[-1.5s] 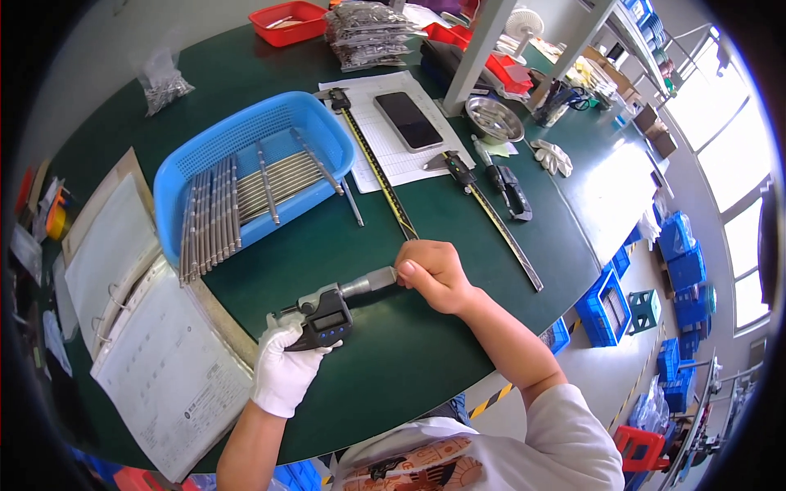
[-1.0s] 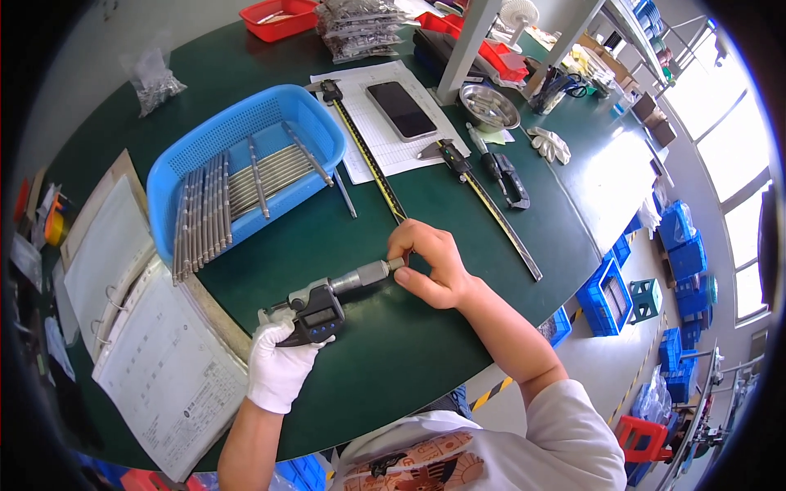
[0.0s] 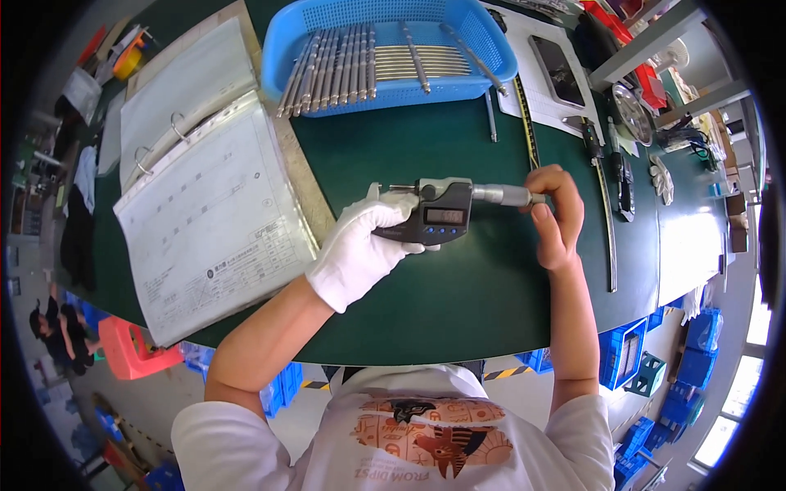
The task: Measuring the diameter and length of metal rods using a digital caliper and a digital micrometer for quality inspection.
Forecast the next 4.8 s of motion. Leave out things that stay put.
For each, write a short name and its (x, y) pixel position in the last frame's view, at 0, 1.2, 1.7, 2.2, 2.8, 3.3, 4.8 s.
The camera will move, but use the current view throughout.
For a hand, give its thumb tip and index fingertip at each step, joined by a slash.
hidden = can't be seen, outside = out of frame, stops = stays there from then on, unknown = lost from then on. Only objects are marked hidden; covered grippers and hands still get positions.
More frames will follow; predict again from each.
digital micrometer: (447, 204) (432, 210) (432, 208) (430, 207) (431, 207) (433, 208) (447, 206)
left hand: (399, 207)/(421, 203) (375, 215)/(405, 194) (380, 214)/(401, 192) (377, 214)/(401, 192) (381, 215)/(400, 192) (377, 214)/(404, 193) (401, 210)/(422, 208)
right hand: (548, 189)/(536, 202) (522, 210)/(526, 200) (518, 207)/(525, 199) (517, 210)/(523, 201) (516, 208)/(523, 197) (519, 207)/(524, 201) (526, 212)/(524, 205)

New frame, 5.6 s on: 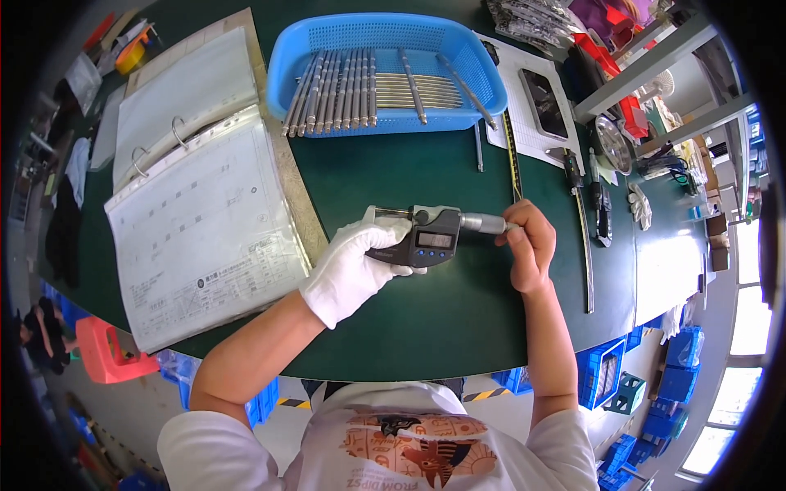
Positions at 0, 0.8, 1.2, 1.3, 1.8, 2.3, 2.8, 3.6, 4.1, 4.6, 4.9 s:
digital micrometer: (436, 230) (434, 229) (445, 231) (446, 231) (451, 233) (444, 226) (442, 231) (455, 237) (468, 219) stops
left hand: (393, 230)/(415, 229) (387, 228)/(409, 227) (401, 228)/(419, 223) (403, 231)/(423, 225) (409, 234)/(427, 228) (397, 225)/(419, 226) (395, 231)/(417, 230) (411, 234)/(426, 226) (431, 219)/(445, 221) stops
right hand: (512, 230)/(510, 232) (508, 235)/(501, 229) (444, 266)/(431, 241) (441, 264)/(431, 242) (442, 262)/(432, 247) (499, 217)/(497, 207) (502, 217)/(494, 218) (444, 267)/(439, 244) (513, 218)/(513, 200) (519, 213)/(510, 211) (478, 233)/(473, 222)

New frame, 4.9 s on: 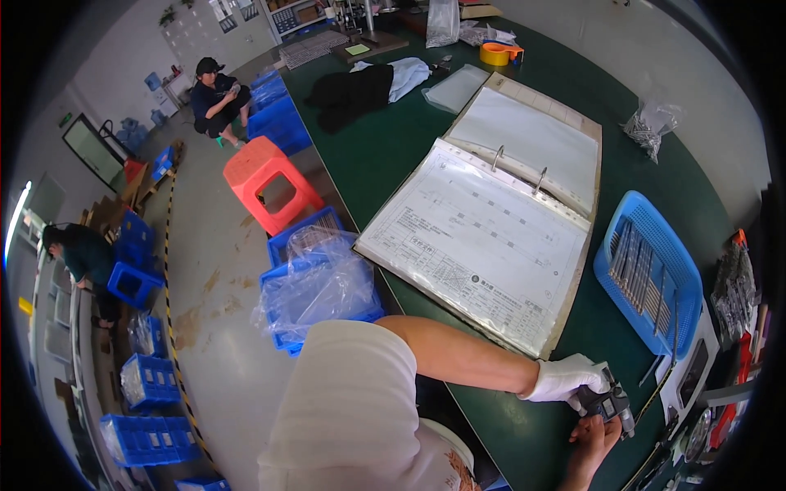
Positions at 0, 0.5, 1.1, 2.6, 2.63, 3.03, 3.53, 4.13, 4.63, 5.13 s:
digital micrometer: (610, 401) (612, 405) (611, 405) (597, 391) stops
left hand: (607, 384)/(606, 392) (607, 389)/(606, 395) (604, 390)/(606, 397) (588, 372)/(590, 381) (588, 373)/(590, 382) (588, 373)/(589, 379) (590, 374)/(593, 383) (591, 380)/(594, 385) (587, 372)/(590, 378) (586, 374)/(590, 381)
right hand: (603, 415)/(603, 408) (597, 419)/(600, 408) (597, 418)/(599, 410) (625, 412)/(613, 411) (624, 413)/(611, 411) (625, 413)/(615, 412) (580, 410)/(581, 398) (582, 412)/(587, 400) (612, 415)/(626, 405) (602, 418)/(597, 408)

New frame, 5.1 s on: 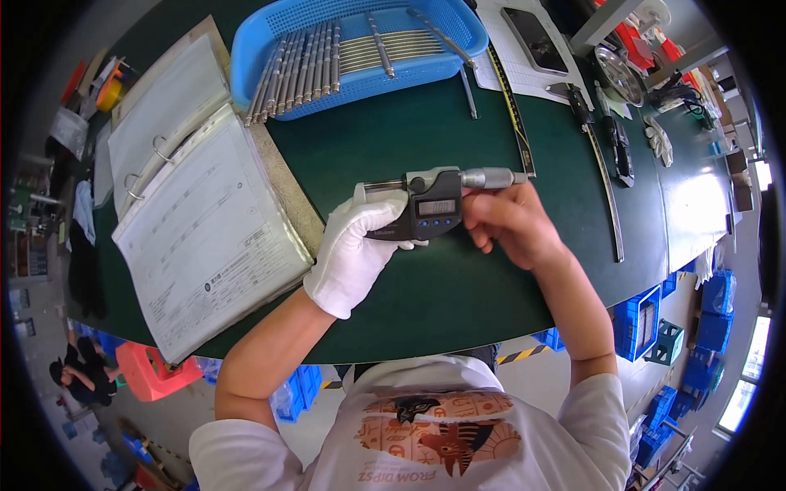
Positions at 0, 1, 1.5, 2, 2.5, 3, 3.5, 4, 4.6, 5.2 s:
digital micrometer: (435, 195) (429, 187) (434, 189) (439, 192) (434, 190) (434, 190) (428, 194) (422, 193) (410, 190) (422, 183)
left hand: (392, 202)/(413, 194) (386, 196)/(412, 191) (391, 195)/(415, 188) (399, 202)/(417, 190) (391, 196)/(413, 194) (387, 196)/(410, 191) (382, 197)/(399, 185) (370, 204)/(390, 181) (362, 201)/(383, 180) (384, 187)/(395, 180)
right hand: (473, 208)/(460, 198) (498, 178)/(493, 152) (454, 217)/(444, 204) (437, 231)/(429, 209) (495, 177)/(490, 160) (496, 166)/(478, 192) (529, 239)/(530, 219) (517, 159)/(512, 174) (492, 175)/(494, 173) (517, 147)/(514, 156)

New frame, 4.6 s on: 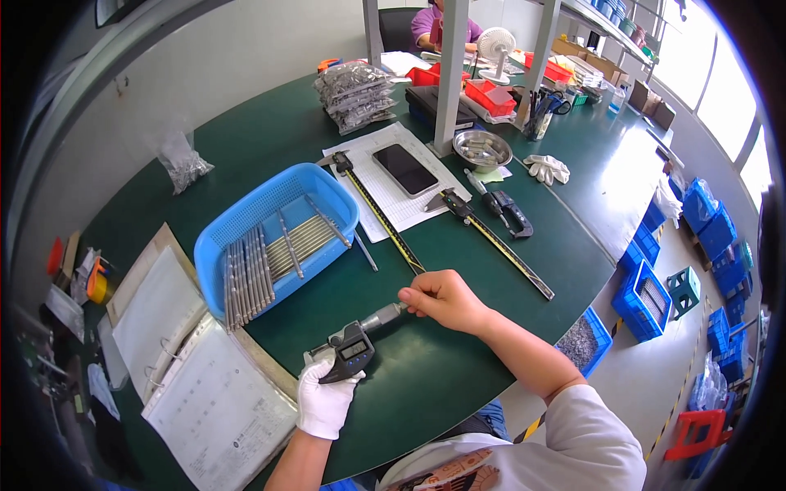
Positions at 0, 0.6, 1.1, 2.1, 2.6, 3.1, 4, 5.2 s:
digital micrometer: (352, 341) (359, 333) (389, 310) (383, 319) (405, 320) (407, 334) (398, 303) (407, 314)
left hand: (322, 362)/(333, 341) (333, 347)/(340, 338) (354, 330)/(368, 326) (348, 343)/(359, 334) (388, 335)/(409, 349) (423, 371)/(419, 377) (315, 197)/(290, 189) (317, 254)/(309, 240)
right hand: (406, 304)/(409, 301) (413, 275)/(417, 281) (435, 255)/(443, 267) (427, 270)/(430, 282) (411, 325)/(398, 274) (418, 332)/(386, 288) (413, 292)/(385, 279) (415, 296)/(393, 286)

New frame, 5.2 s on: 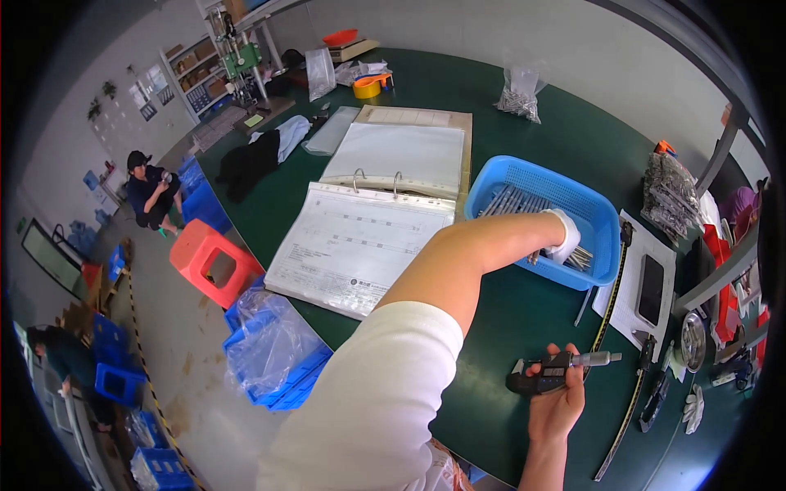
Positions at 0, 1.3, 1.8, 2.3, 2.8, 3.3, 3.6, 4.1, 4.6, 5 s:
digital micrometer: (555, 368) (550, 357) (543, 359) (543, 360) (552, 357) (567, 374) (569, 360) (542, 377) stops
bunch of metal rods: (562, 252) (586, 258) (553, 251) (552, 253) (560, 249) stops
metal rod: hidden hidden hidden hidden hidden (504, 289) (460, 289) (464, 319) stops
left hand: (554, 263)/(558, 248) (575, 262)/(583, 265) (536, 238)/(563, 252) (572, 246)/(561, 234) (565, 240)/(552, 239) (523, 240)/(510, 277) (474, 283)/(472, 308) (473, 318)/(465, 342) (464, 327)/(456, 348) (465, 328)/(457, 349)
right hand: (575, 366)/(571, 344) (569, 358)/(563, 336) (560, 359)/(555, 339) (561, 360)/(554, 337) (566, 356)/(560, 332) (598, 367)/(571, 351) (619, 340)/(571, 334) (590, 356)/(541, 358) (594, 360)/(541, 360) (592, 360)/(531, 361)

